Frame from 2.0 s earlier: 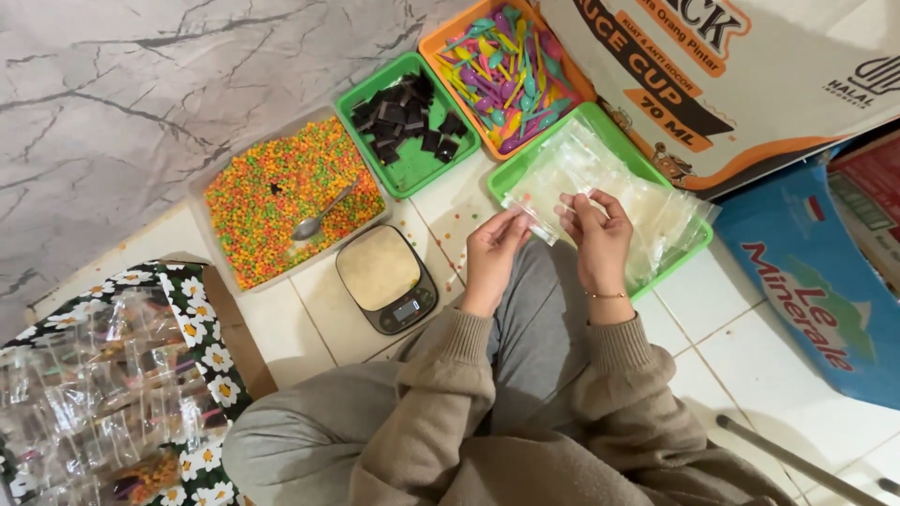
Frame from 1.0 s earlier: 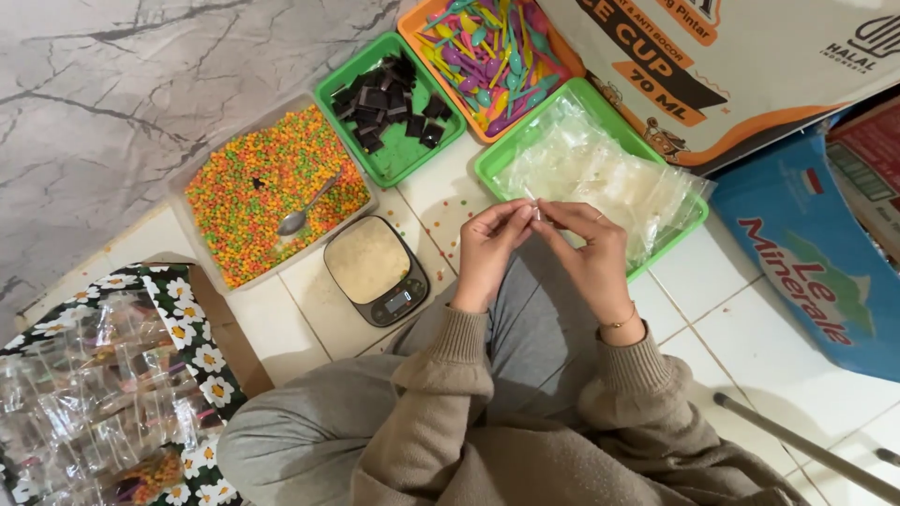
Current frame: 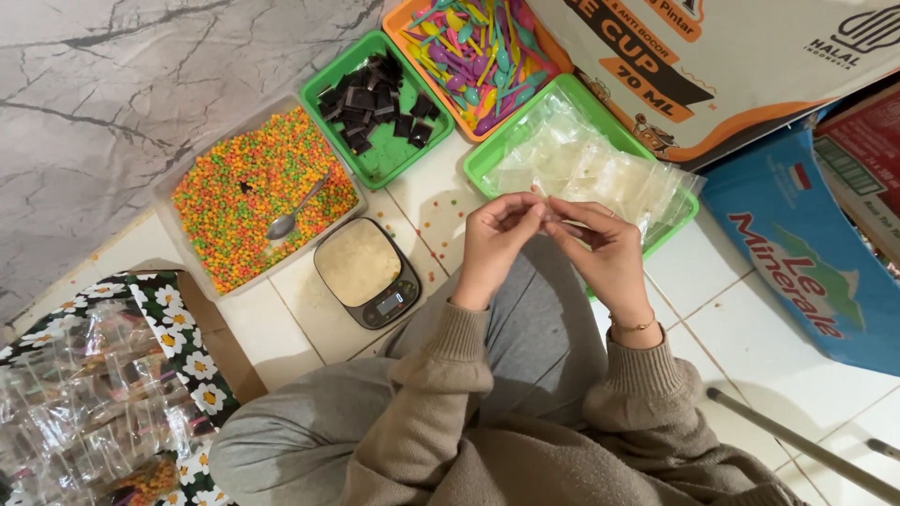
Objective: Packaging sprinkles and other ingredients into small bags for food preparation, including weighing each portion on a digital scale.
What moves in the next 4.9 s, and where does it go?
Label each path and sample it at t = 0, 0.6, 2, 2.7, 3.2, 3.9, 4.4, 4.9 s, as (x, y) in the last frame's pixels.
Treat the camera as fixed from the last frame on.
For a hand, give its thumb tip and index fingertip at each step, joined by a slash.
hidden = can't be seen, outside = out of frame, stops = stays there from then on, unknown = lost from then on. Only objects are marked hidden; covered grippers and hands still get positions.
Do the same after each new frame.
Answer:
small clear zip bag: (543, 197) (545, 207) (491, 209) (434, 163) (433, 160) (465, 145) (465, 176) (348, 233)
small teal plastic spoon: hidden hidden hidden hidden hidden (474, 110) (469, 158) (354, 219)
left hand: (545, 208)/(541, 199) (541, 221)/(538, 214) (514, 242)/(484, 179) (467, 173)/(424, 133) (465, 163)/(420, 124) (487, 152)/(438, 114) (490, 177)/(454, 132) (370, 232)/(323, 196)
right hand: (541, 229)/(552, 199) (562, 203)/(560, 192) (529, 197)/(504, 174) (502, 103)/(505, 98) (502, 92)/(506, 82) (487, 103)/(488, 95) (474, 168)/(471, 160) (361, 224)/(355, 219)

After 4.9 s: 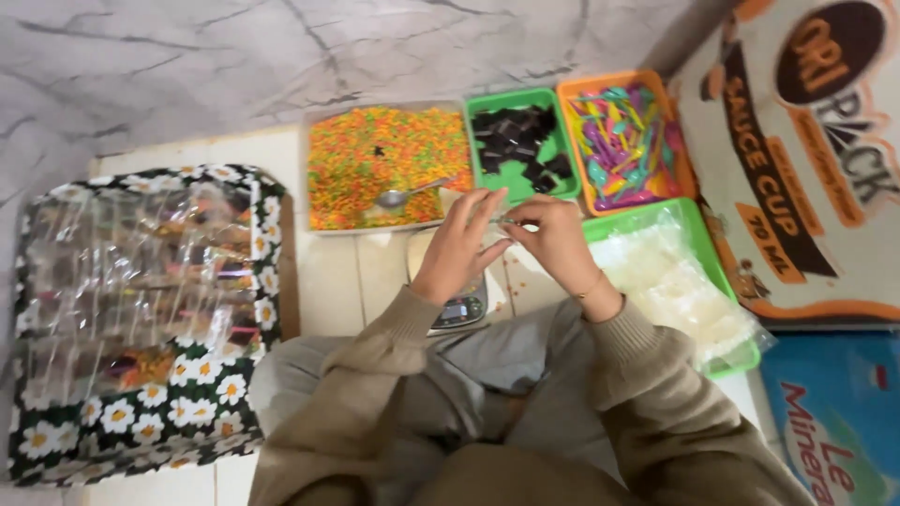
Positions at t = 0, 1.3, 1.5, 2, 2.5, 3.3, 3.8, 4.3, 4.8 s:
small clear zip bag: (494, 232) (312, 171) (308, 165) (311, 165) (320, 168) (331, 168) (322, 165) stops
small teal plastic spoon: (503, 224) (314, 178) (309, 176) (313, 177) (323, 181) (334, 182) (325, 175) hidden hidden
metal spoon: (411, 193) (407, 195) (399, 179) (422, 163) (408, 194) (363, 127) (368, 136) (381, 195) (385, 159)
left hand: (509, 242)/(504, 191) (335, 182)/(292, 140) (328, 182)/(284, 140) (330, 183)/(288, 142) (337, 185)/(299, 147) (348, 185)/(315, 153) (339, 174)/(305, 145) (329, 173)/(301, 145) (328, 176)/(301, 149)
right hand: (506, 231)/(505, 223) (436, 189)/(439, 183) (433, 172)/(431, 166) (464, 158)/(450, 149) (424, 184)/(424, 189) (398, 99)/(397, 109) (398, 125)/(398, 127) (391, 182)/(388, 193) (420, 140)/(416, 149)

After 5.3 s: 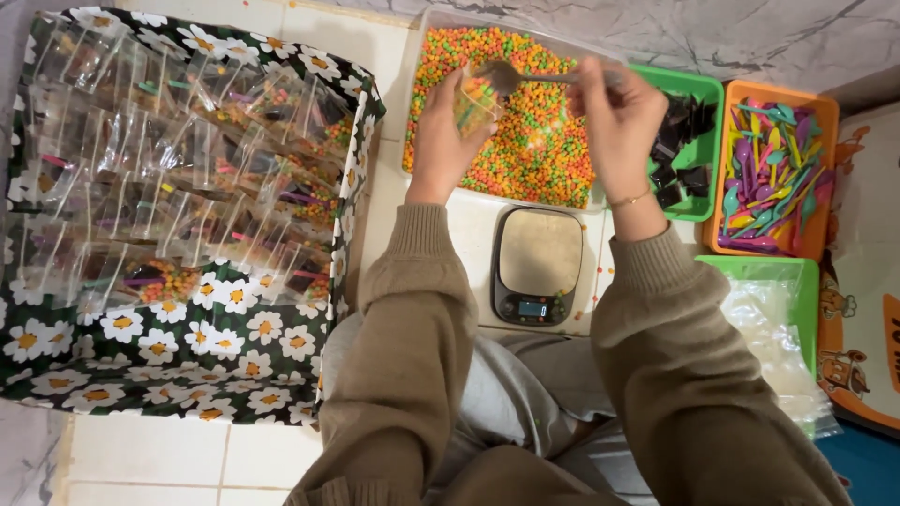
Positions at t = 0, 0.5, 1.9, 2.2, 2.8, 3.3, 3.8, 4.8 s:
small clear zip bag: (475, 104) (471, 93) (483, 100) (476, 96) (456, 74) (450, 77) (457, 93) (462, 83)
metal spoon: (534, 77) (546, 116) (544, 67) (508, 101) (559, 115) (505, 162) (533, 143) (561, 114)
left hand: (489, 130)/(461, 67) (488, 117)/(453, 60) (492, 128)/(461, 67) (492, 126)/(462, 64) (477, 87)/(448, 47) (467, 92)/(437, 49) (468, 120)/(445, 54) (481, 93)/(448, 53)
right hand: (584, 63)/(571, 74) (589, 110)/(575, 118) (611, 47)/(597, 69) (528, 107)/(527, 102) (607, 113)/(586, 125) (533, 150)/(523, 164) (583, 138)/(571, 142) (620, 110)/(596, 121)

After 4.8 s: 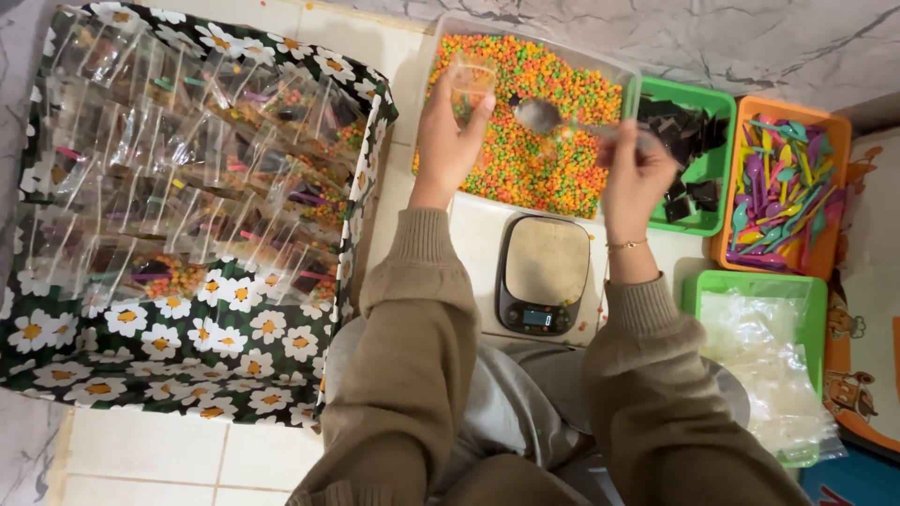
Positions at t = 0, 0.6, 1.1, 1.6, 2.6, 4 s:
small clear zip bag: (471, 91) (489, 114) (513, 142) (543, 134) (544, 292) (544, 292)
metal spoon: (570, 125) (543, 189) stops
left hand: (490, 102)/(458, 62) (483, 109)/(504, 59) (504, 128)/(527, 99) (540, 153)/(529, 102) (460, 227)/(441, 198) (533, 272)/(523, 236)
right hand: (628, 123)/(604, 133) (561, 154)/(562, 136) (539, 131)/(543, 118) (588, 128)/(596, 121) (597, 284)/(621, 264) (744, 373)/(744, 365)

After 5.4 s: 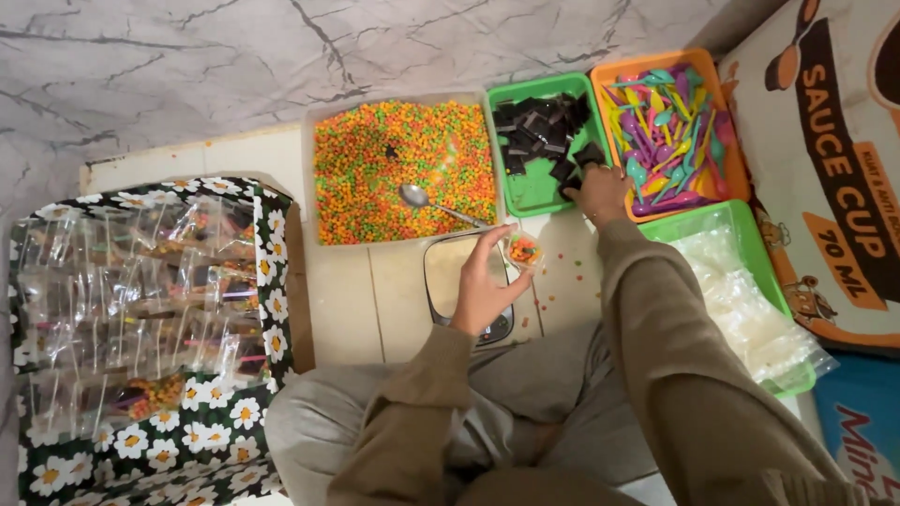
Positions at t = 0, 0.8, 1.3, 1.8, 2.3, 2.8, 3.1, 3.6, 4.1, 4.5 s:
small clear zip bag: (522, 252) (527, 263) (538, 282) (538, 296) (546, 293) (545, 294) (560, 299) (558, 302) (551, 297) (378, 319)
dark chocolate square: (571, 187) (544, 252) (544, 280) (543, 302) (553, 297) (549, 296) (566, 298) (564, 299) (557, 293) (391, 344)
left hand: (533, 275)/(510, 225) (553, 281)/(520, 232) (566, 297)/(541, 251) (546, 277)/(549, 274) (554, 279)/(557, 278) (541, 270)/(545, 265) (567, 285)/(562, 273) (569, 287)/(561, 277) (558, 281)/(550, 272) (355, 324)/(350, 312)
right hand: (567, 193)/(588, 178) (551, 256)/(558, 248) (550, 280)/(550, 282) (563, 311)/(556, 308) (565, 299)/(567, 299) (560, 306)/(559, 295) (574, 298)/(611, 274) (572, 294)/(577, 283) (566, 285)/(568, 275) (511, 314)/(510, 272)

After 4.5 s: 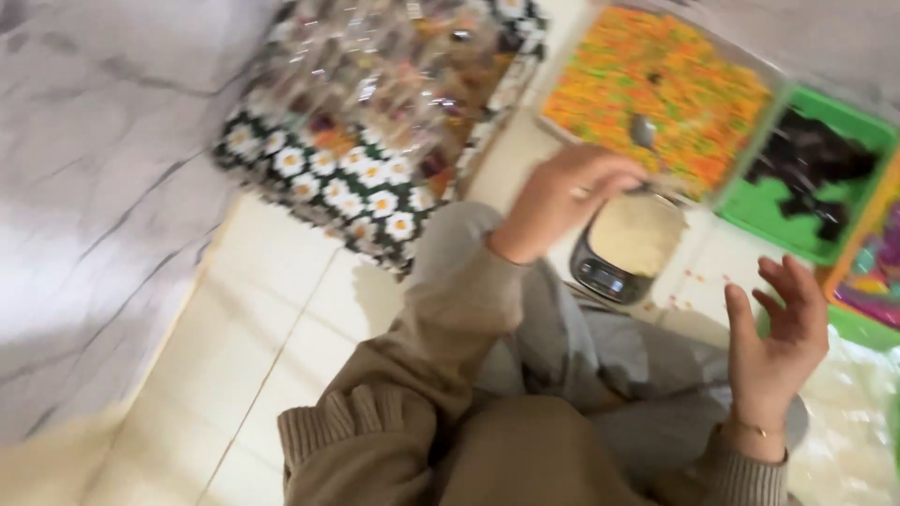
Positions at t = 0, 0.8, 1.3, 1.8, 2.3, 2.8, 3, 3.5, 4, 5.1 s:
small clear zip bag: (652, 200) (336, 129) (337, 130) (343, 128) hidden hidden hidden hidden hidden hidden
dark chocolate square: (594, 232) (339, 127) (344, 129) (350, 125) hidden hidden hidden hidden hidden hidden
small clear zip bag: hidden hidden hidden hidden hidden hidden hidden (848, 372) outside (870, 331)
left hand: (629, 188)/(639, 174) (328, 130)/(321, 118) (349, 148)/(316, 115) (343, 151)/(305, 120) (475, 143)/(457, 126) (681, 232)/(681, 222) (687, 243)/(684, 235) (675, 242)/(674, 237) (756, 314)/(766, 307) (819, 335)/(824, 311)
right hand: (730, 295)/(785, 261) (681, 278)/(700, 253) (673, 282)/(688, 261) (687, 290)/(702, 271) (759, 343)/(778, 331) (884, 415)/(899, 409) (816, 377)/(835, 376) (823, 377)/(831, 379) outside (870, 360)/(863, 362)

